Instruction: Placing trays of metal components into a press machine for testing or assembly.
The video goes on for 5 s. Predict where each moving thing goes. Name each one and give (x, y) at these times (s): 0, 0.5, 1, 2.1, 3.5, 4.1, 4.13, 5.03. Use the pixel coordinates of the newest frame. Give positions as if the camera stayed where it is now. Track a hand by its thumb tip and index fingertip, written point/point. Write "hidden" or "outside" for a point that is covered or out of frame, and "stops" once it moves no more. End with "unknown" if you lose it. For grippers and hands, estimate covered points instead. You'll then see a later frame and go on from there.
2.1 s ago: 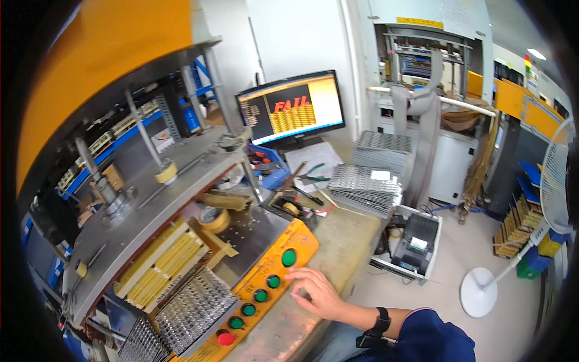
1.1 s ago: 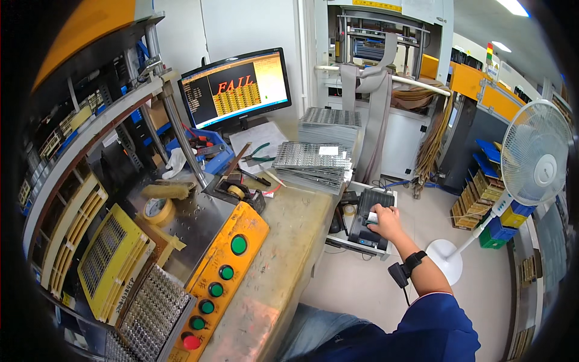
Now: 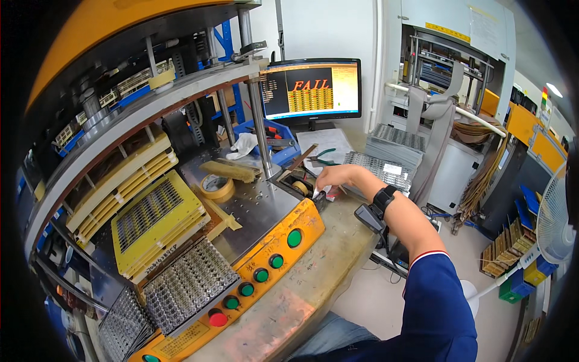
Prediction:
perforated metal component tray: (147, 214) (147, 214) (147, 214) (189, 291) (369, 159) (375, 169) stops
small white printed label: (323, 191) (318, 191) (327, 203) (201, 279) hidden (390, 167) stops
perforated metal component tray: (189, 284) (189, 284) (189, 284) (189, 284) (189, 284) (189, 284) (189, 284) (143, 237)
left hand: outside outside (144, 313)/(138, 308) (193, 338)/(185, 322) outside/(179, 358) outside outside/(198, 361) outside
right hand: (316, 189)/(315, 191) (314, 196)/(316, 192) (323, 205)/(327, 198) (205, 265)/(209, 256) (379, 171)/(374, 161) (340, 179)/(349, 169) (333, 180)/(341, 169) (187, 230)/(174, 218)

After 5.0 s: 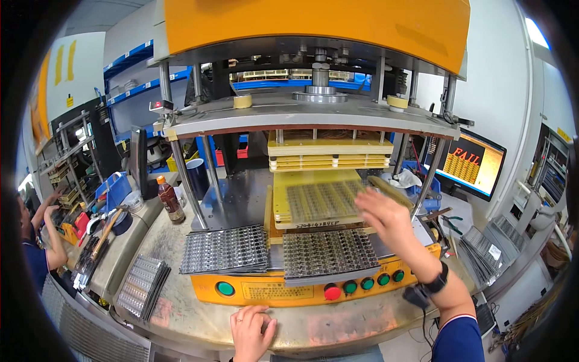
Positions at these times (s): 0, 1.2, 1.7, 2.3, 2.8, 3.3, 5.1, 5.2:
perforated metal component tray: (327, 199) (319, 185) (327, 184) hidden hidden hidden hidden hidden
left hand: (276, 322)/(268, 323) (269, 318)/(265, 319) (249, 313)/(239, 307) (244, 313)/(240, 313) (246, 315)/(240, 316) (245, 314)/(240, 314) (241, 314)/(231, 311) (239, 313)/(230, 309)
right hand: (362, 216)/(359, 202) (337, 201)/(338, 194) (334, 281)/(333, 262) (331, 290)/(329, 266) (342, 284)/(343, 264) (352, 285)/(348, 259) (336, 289)/(332, 266) (339, 291)/(333, 268)

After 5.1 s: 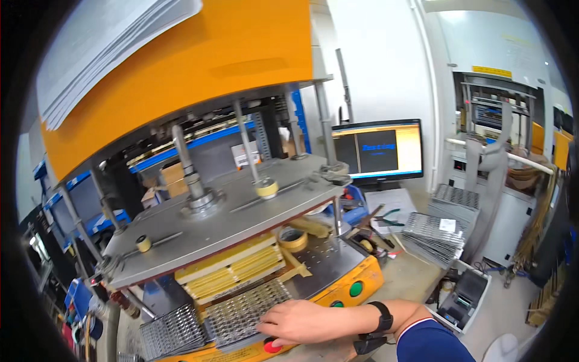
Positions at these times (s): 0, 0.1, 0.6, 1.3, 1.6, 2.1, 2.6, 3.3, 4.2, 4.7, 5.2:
left hand: outside outside outside outside outside (230, 262)/(206, 242) (224, 262)/(201, 249) outside outside outside outside
right hand: (276, 342)/(262, 323) (279, 343)/(264, 324) (286, 340)/(267, 320) (251, 207)/(256, 164) outside outside outside outside outside outside outside/(277, 360)

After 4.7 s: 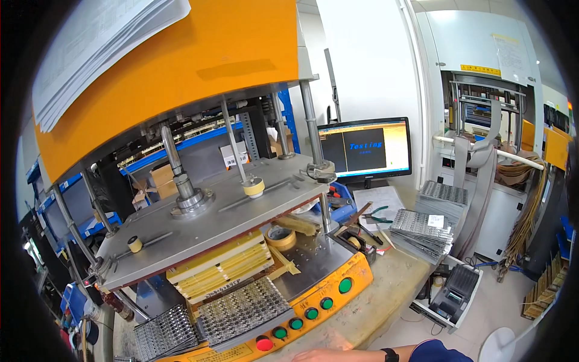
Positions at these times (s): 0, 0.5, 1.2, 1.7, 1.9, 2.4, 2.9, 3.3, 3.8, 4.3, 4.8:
perforated metal component tray: hidden hidden (219, 248) (178, 279) (168, 333) (167, 328) stops
perforated metal component tray: (242, 310) (242, 310) (242, 310) (242, 310) (241, 310) (237, 305) (210, 247) (212, 247) stops
left hand: outside outside (201, 261)/(194, 252) (158, 310)/(156, 296) (164, 361)/(156, 352) outside outside outside outside outside outside
right hand: outside outside/(268, 358) (279, 325)/(257, 312) (280, 321)/(263, 307) (280, 323)/(260, 308) (276, 304)/(263, 294) (238, 247)/(230, 236) (238, 249)/(231, 237) (238, 248)/(232, 237) (234, 252)/(232, 241) (255, 339)/(249, 323)

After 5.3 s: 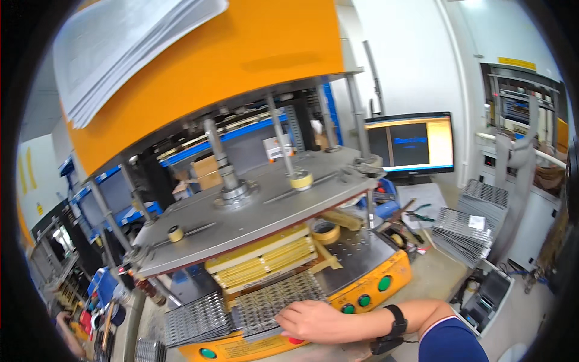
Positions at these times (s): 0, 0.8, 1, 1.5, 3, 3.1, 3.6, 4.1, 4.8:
small white printed label: hidden hidden hidden hidden (486, 300) (485, 300) (454, 292) (410, 246) (421, 256)
right hand: (287, 332)/(283, 316) (305, 323)/(289, 304) (304, 319)/(292, 304) (317, 314)/(306, 297) (491, 306)/(494, 296) (483, 309)/(489, 297) (451, 291)/(451, 291) (408, 243)/(406, 246) (411, 249)/(414, 253)

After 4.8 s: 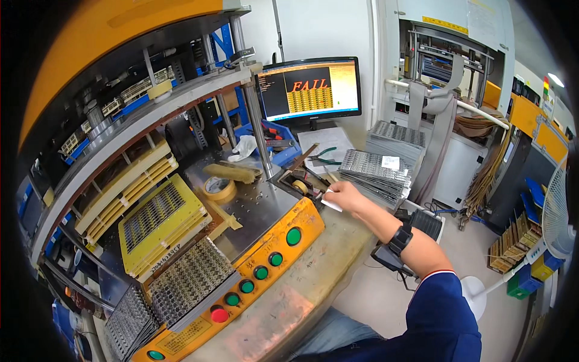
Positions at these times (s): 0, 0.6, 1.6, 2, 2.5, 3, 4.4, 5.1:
perforated metal component tray: (152, 217) (151, 216) (178, 294) (214, 243) (365, 163) (360, 179) stops
small white printed label: (331, 202) (340, 217) (188, 282) (244, 222) (329, 194) (380, 175) stops
perforated metal component tray: (191, 281) (191, 281) (191, 281) (191, 281) (191, 281) (193, 281) (155, 214) (155, 215)
left hand: outside (142, 237)/(136, 228) (194, 329)/(188, 311) (181, 354)/(176, 341) outside outside outside outside
right hand: (320, 196)/(325, 200) (341, 210)/(344, 211) (200, 270)/(195, 253) (264, 242)/(241, 230) (366, 173)/(372, 164) (227, 290)/(202, 275) (177, 213)/(168, 203) (175, 215)/(170, 206)

